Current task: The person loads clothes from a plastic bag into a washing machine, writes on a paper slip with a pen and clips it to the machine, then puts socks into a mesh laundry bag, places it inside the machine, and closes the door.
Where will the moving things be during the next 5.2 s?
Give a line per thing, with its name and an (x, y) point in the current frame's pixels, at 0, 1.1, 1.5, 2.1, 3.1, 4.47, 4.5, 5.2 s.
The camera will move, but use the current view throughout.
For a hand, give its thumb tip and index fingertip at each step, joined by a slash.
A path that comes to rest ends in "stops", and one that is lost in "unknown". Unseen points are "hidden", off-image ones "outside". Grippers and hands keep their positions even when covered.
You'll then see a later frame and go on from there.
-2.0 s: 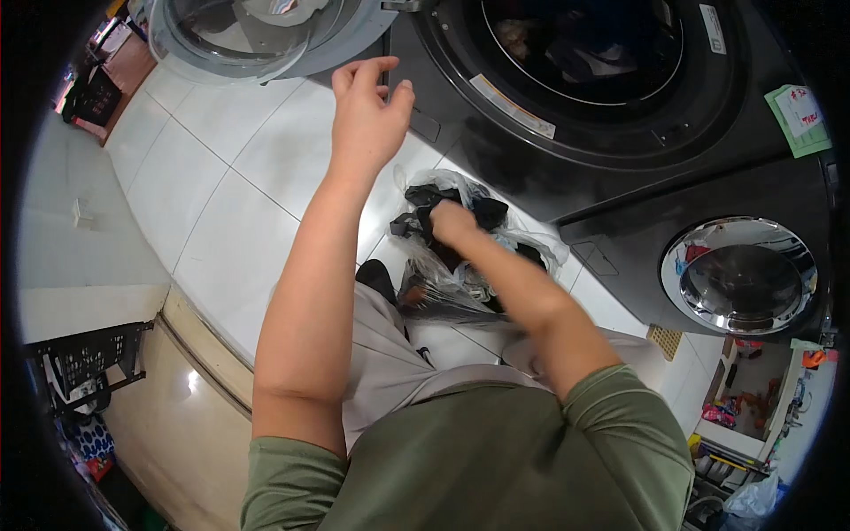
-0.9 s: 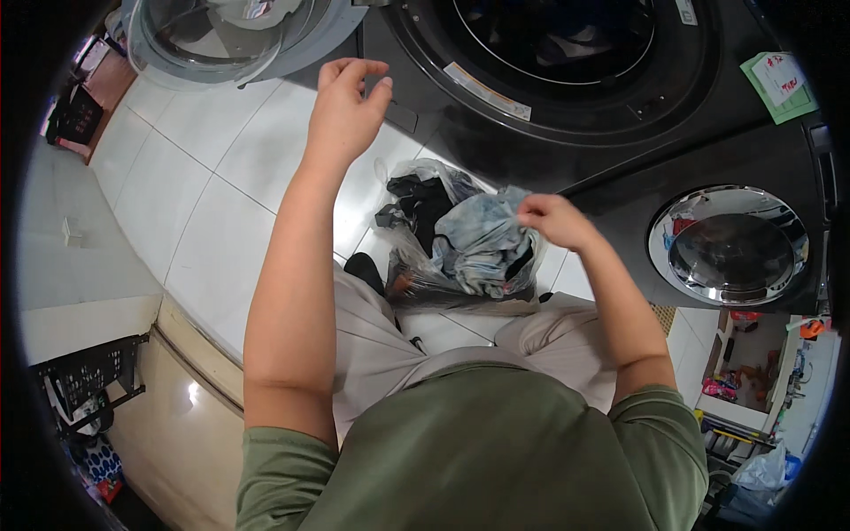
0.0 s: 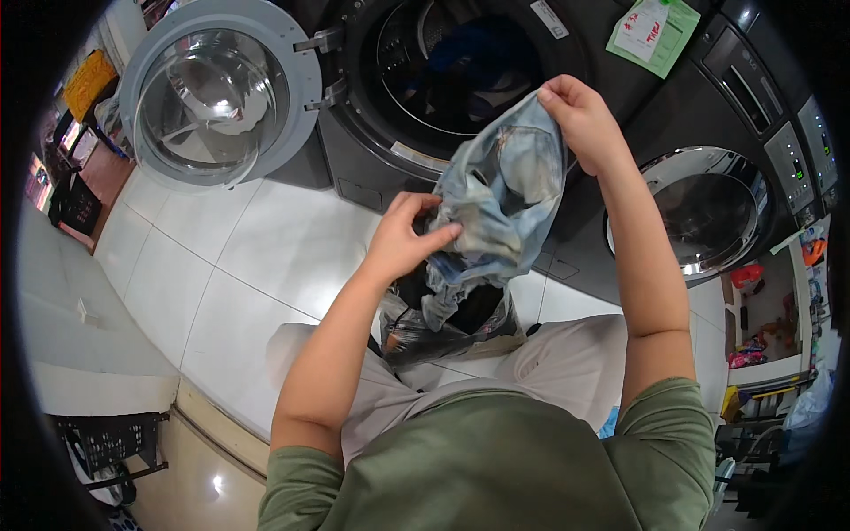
light blue denim jeans: (498, 199) (432, 261) (436, 262) (457, 282) (455, 278) (443, 269) (440, 268) (469, 287)
left hand: (450, 224)/(430, 198) (436, 203)/(405, 218) (425, 213)/(407, 227) (473, 258)/(466, 255) (442, 265)/(435, 263) (496, 299)/(498, 288) (502, 305)/(504, 294) (485, 266)/(478, 264)
right hand: (536, 92)/(534, 97) (475, 279)/(467, 247) (479, 262)/(464, 251) (489, 282)/(488, 262) (483, 281)/(469, 266) (453, 309)/(441, 297) (449, 310)/(437, 298) (482, 321)/(479, 318)

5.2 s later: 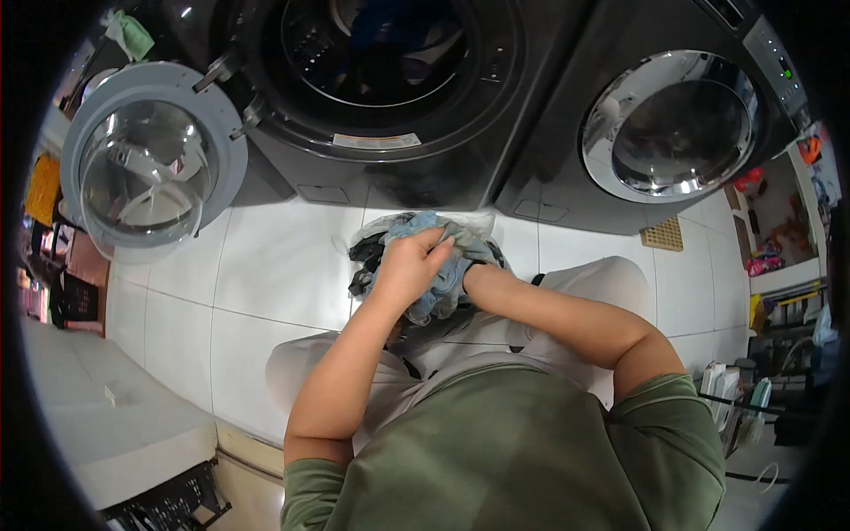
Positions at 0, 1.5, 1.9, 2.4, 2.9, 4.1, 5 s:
light blue denim jeans: (445, 265) (415, 254) (444, 257) (441, 256) (436, 251) (456, 257) (424, 241)
small blue and white packets: hidden (463, 196) (704, 223) (731, 377) (650, 444) (680, 468) hidden
left hand: (452, 245)/(445, 243) (395, 210)/(388, 225) (400, 209)/(397, 223) (415, 189)/(410, 201) (420, 176)/(417, 181) (440, 191)/(438, 188) (400, 247)/(401, 234)
right hand: (472, 294)/(469, 291) (468, 210)/(459, 205) (592, 201)/(569, 189) (689, 362)/(692, 343) (630, 432)/(627, 426) (642, 270)/(646, 252) (480, 230)/(468, 230)

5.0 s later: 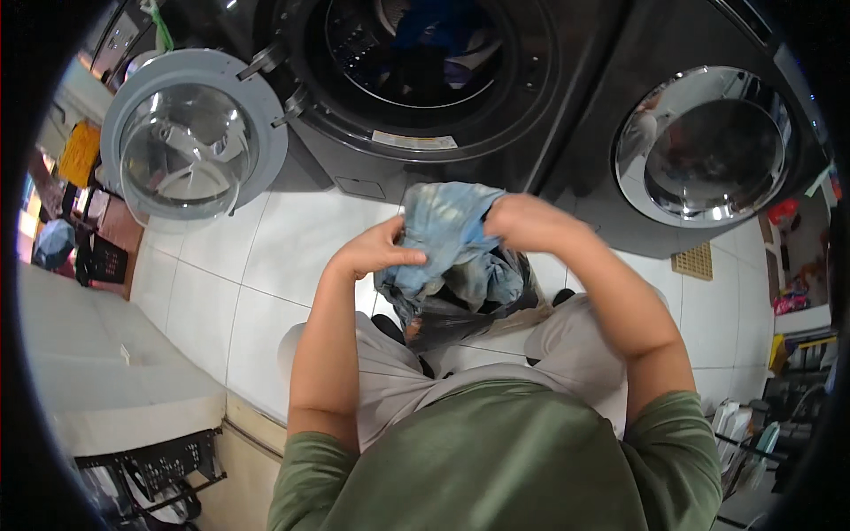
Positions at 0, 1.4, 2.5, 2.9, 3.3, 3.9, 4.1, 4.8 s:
light blue denim jeans: (449, 242) (487, 187) (412, 220) (420, 242) (418, 237) (435, 223) (457, 241) (368, 183)
left hand: (425, 245)/(428, 233) (419, 207)/(409, 219) (454, 244)/(434, 249) (400, 213)/(387, 236) (436, 214)/(418, 232) (423, 186)/(429, 183) (463, 212)/(462, 207) (367, 197)/(337, 152)
right hand: (505, 237)/(493, 235) (582, 102)/(587, 89) (452, 305)/(455, 290) (429, 301)/(418, 276) (437, 277)/(445, 252) (578, 132)/(581, 129) (458, 279)/(451, 243) (413, 103)/(433, 92)

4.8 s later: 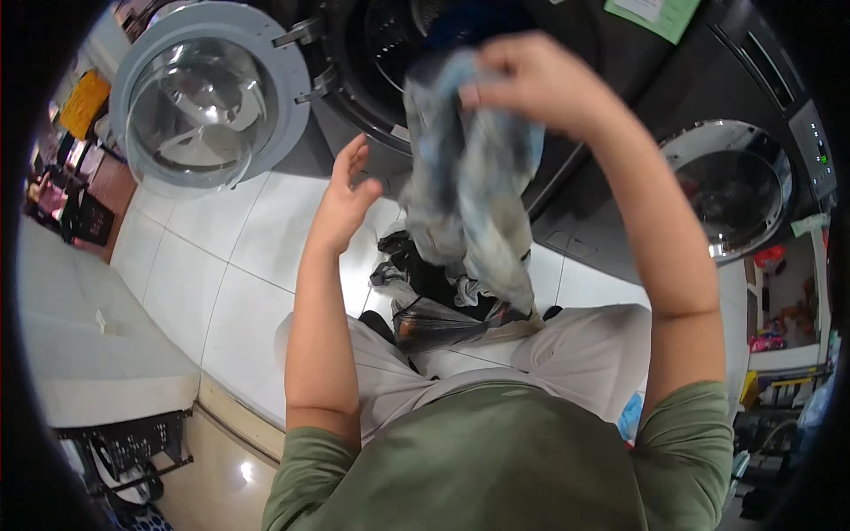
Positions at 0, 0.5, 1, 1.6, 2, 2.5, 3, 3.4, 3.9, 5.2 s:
light blue denim jeans: (467, 173) (430, 156) (464, 84) (452, 39) (452, 39) (452, 39) (452, 39) (452, 39) (452, 39) hidden
black drawstring garment: hidden hidden (444, 259) (431, 265) (481, 185) (611, 118) (543, 123) (528, 179) (458, 117) (409, 93)
grey underwear: hidden hidden hidden hidden hidden (464, 207) (368, 145) (332, 148) (321, 199) (438, 55)
small black garment: hidden hidden hidden hidden hidden hidden (429, 249) (429, 249) (429, 249) (408, 233)
left hand: (397, 188)/(368, 137) (368, 155)/(382, 139) (285, 182)/(277, 173) (319, 172)/(315, 162) (387, 177)/(380, 163) (426, 179)/(427, 178) (307, 147)/(311, 146) (259, 139)/(269, 124) (319, 134)/(322, 131) (328, 148)/(333, 147)
right hand: (474, 103)/(490, 96) (425, 230)/(408, 107) (472, 5)/(503, 3) (462, 249)/(457, 246) (552, 112)/(548, 102) outside (660, 24)/(659, 13) (566, 102)/(568, 94) (545, 14)/(542, 17) (445, 196)/(461, 194)

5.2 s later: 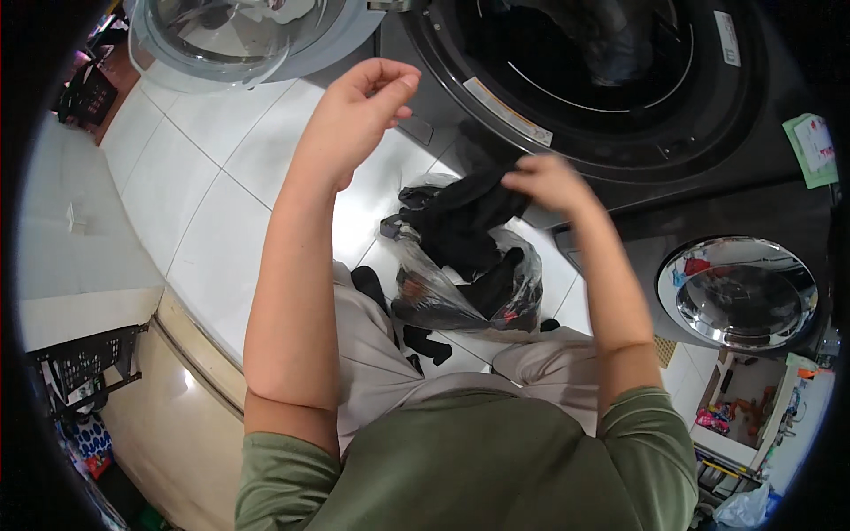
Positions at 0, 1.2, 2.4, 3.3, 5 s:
black trousers: (491, 285) (491, 285) (648, 180) (583, 189) (611, 213)
left hand: (414, 77)/(416, 77) (422, 53)/(421, 51) (516, 170)/(533, 156) (520, 176)/(498, 188) (573, 261)/(566, 231)
right hand: (509, 181)/(525, 185) (560, 90)/(569, 79) unknown

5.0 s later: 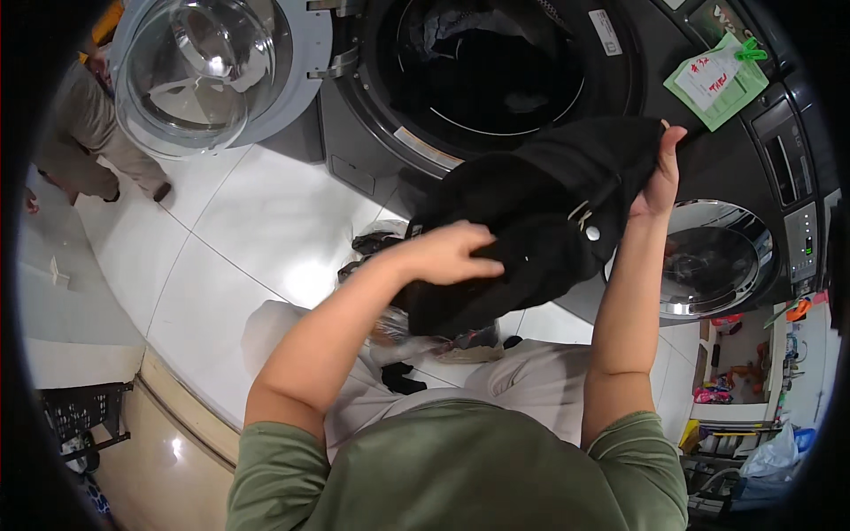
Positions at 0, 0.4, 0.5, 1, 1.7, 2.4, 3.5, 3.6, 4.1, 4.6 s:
black trousers: (531, 219) (436, 240) (421, 268) (384, 251) (463, 225) (406, 238) (559, 149) (478, 126) (432, 178) hidden
left hand: (494, 263)/(486, 241) (430, 166)/(429, 179) (452, 203)/(437, 211) (403, 194)/(380, 215) (430, 235)/(417, 226) (418, 149)/(424, 160) (480, 231)/(473, 183) (451, 207)/(449, 192) (348, 166)/(327, 147) (328, 153)/(322, 142)
right hand: (682, 134)/(651, 127) (503, 202)/(512, 194) (411, 270)/(413, 243) (416, 304)/(403, 267) (561, 164)/(556, 156) (436, 232)/(449, 207) unknown

